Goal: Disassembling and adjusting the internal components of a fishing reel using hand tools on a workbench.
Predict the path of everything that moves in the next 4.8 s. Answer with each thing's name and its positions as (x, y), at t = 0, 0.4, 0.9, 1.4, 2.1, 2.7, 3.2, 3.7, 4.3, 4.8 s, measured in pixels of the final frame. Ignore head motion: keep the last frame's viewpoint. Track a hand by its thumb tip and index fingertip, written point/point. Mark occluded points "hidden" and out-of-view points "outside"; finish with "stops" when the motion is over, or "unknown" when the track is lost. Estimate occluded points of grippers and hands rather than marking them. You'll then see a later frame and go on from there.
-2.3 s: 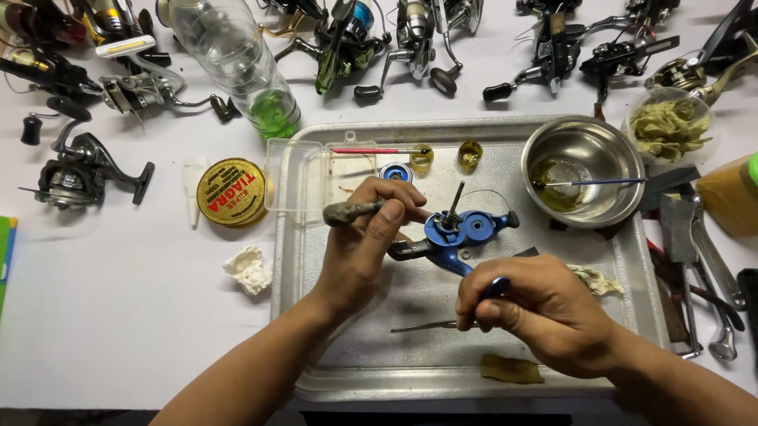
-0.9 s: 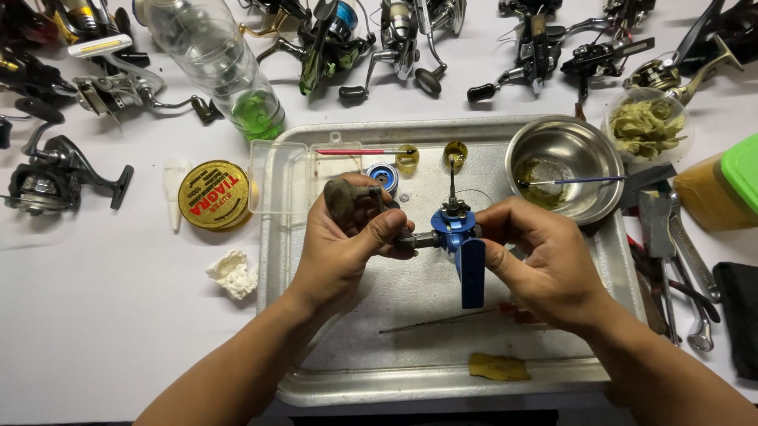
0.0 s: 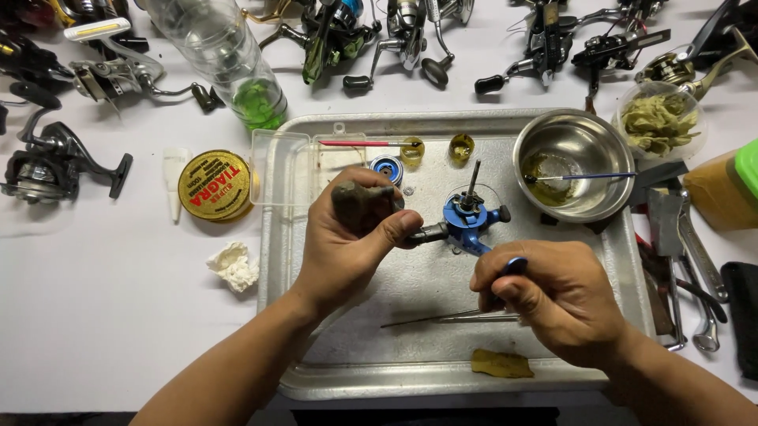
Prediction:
blue fishing reel body with crank handle: (463, 230) (470, 231) (479, 237) (476, 246) (477, 247) (464, 235) (459, 234) (473, 224) (460, 229) (461, 222)
left hand: (414, 217)/(394, 196) (418, 218)/(369, 156) (408, 204)/(400, 200) (463, 268)/(432, 254) (465, 272)/(439, 244) (436, 227)/(454, 231) (425, 228)/(434, 215) (447, 245)/(448, 209) (406, 205)/(420, 221) (420, 222)/(425, 221)
right hand: (505, 286)/(479, 288) (507, 285)/(490, 292) (530, 273)/(505, 288) (550, 281)/(520, 294) (563, 260)/(531, 274) (575, 199)/(554, 231) (557, 235)/(528, 258) (553, 258)/(518, 272) (483, 294)/(479, 301) (504, 286)/(488, 294)

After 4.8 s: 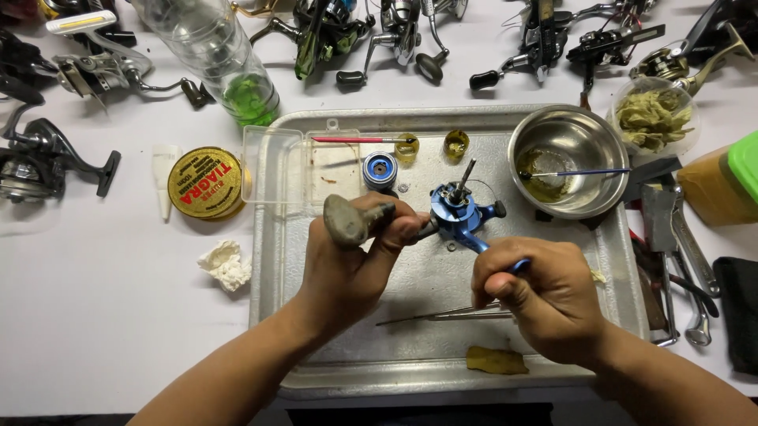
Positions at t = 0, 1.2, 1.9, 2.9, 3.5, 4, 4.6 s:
blue fishing reel body with crank handle: (454, 220) (469, 238) (500, 268) (505, 255) (487, 241) (458, 230) (448, 236)
left hand: (412, 219)/(417, 219) (406, 211)/(354, 150) (500, 291)/(440, 270) (489, 272)/(435, 275) (474, 263)/(423, 259) (438, 248)/(409, 250) (452, 284)/(396, 257)
right hand: (497, 284)/(481, 292) (533, 267)/(524, 295) (566, 223)/(554, 271) (576, 284)/(546, 313) (553, 272)/(534, 305) (483, 231)/(482, 220) (473, 231)/(474, 228)

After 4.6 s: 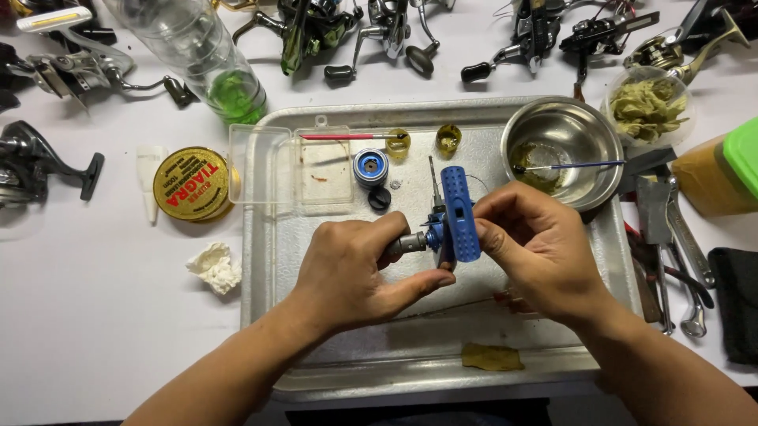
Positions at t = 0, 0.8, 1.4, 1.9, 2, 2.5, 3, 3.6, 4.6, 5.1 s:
left hand: (449, 283)/(391, 257) (441, 278)/(387, 254) (444, 280)/(387, 256) (443, 278)/(385, 256) (444, 278)/(386, 257) (443, 278)/(385, 255) (443, 275)/(385, 255) (439, 264)/(391, 259) (434, 257)/(393, 256) (428, 260)/(391, 259)
right hand: (469, 228)/(470, 226) (469, 243)/(477, 218) (468, 241)/(475, 208) (468, 245)/(485, 204) (471, 236)/(480, 208) (467, 244)/(484, 209) (468, 242)/(478, 210) (498, 282)/(486, 289) (511, 221)/(495, 213) (478, 246)/(482, 227)

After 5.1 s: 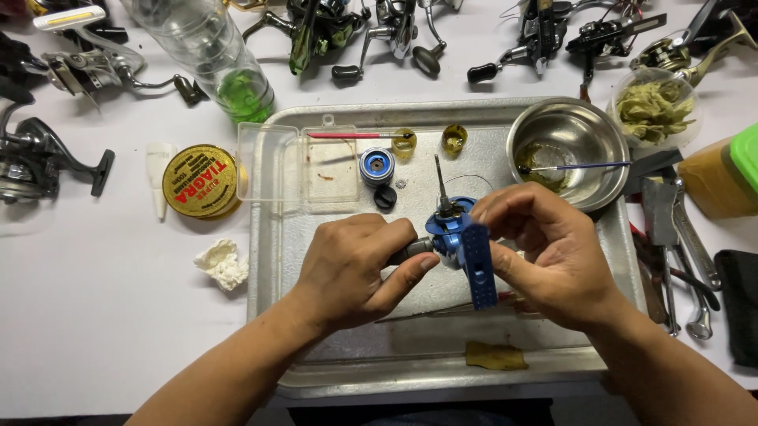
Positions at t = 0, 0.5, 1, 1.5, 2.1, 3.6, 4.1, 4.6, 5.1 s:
blue fishing reel body with crank handle: (452, 241) (446, 234) (440, 227) (435, 221) (447, 235) stops
left hand: (433, 258)/(397, 257) (423, 250)/(409, 261) (421, 237)/(394, 263) (415, 231)/(382, 258) (427, 252)/(401, 254) (435, 254)/(393, 255) stops
right hand: (483, 244)/(487, 226) (465, 243)/(464, 223) (488, 242)/(466, 221) (489, 244)/(472, 211) (472, 233)/(475, 208) (467, 247)/(468, 214) (472, 248)/(479, 212) (471, 241)/(477, 203) (471, 233)/(474, 203)

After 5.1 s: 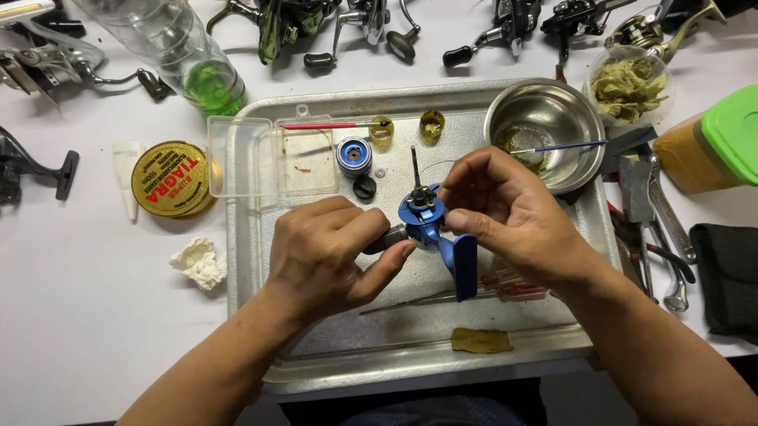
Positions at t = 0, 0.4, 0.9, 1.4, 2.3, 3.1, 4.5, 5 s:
right hand: (448, 219)/(450, 189) (445, 227)/(450, 193) (446, 230)/(448, 193) (444, 225)/(443, 189) (446, 238)/(449, 190) (445, 230)/(445, 181) (443, 242)/(442, 198) (448, 224)/(443, 194)

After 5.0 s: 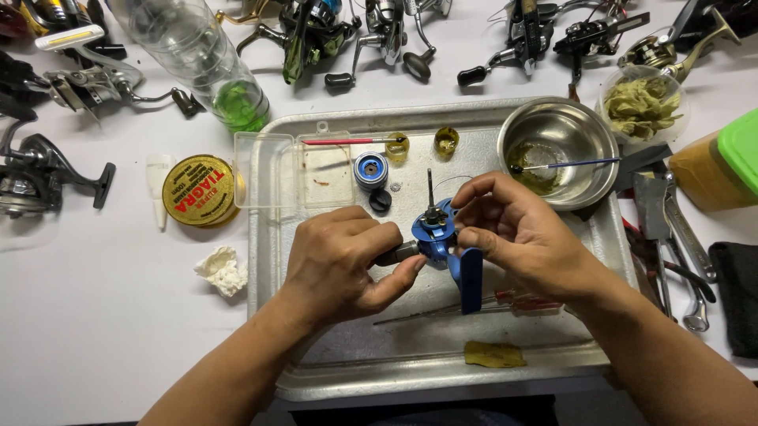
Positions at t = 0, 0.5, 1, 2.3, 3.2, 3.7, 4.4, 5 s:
right hand: (462, 237)/(457, 208) (458, 248)/(461, 209) (456, 252)/(457, 211) (457, 255)/(458, 214) (457, 252)/(456, 215) (455, 255)/(457, 212) (458, 245)/(459, 212) (461, 240)/(471, 211)

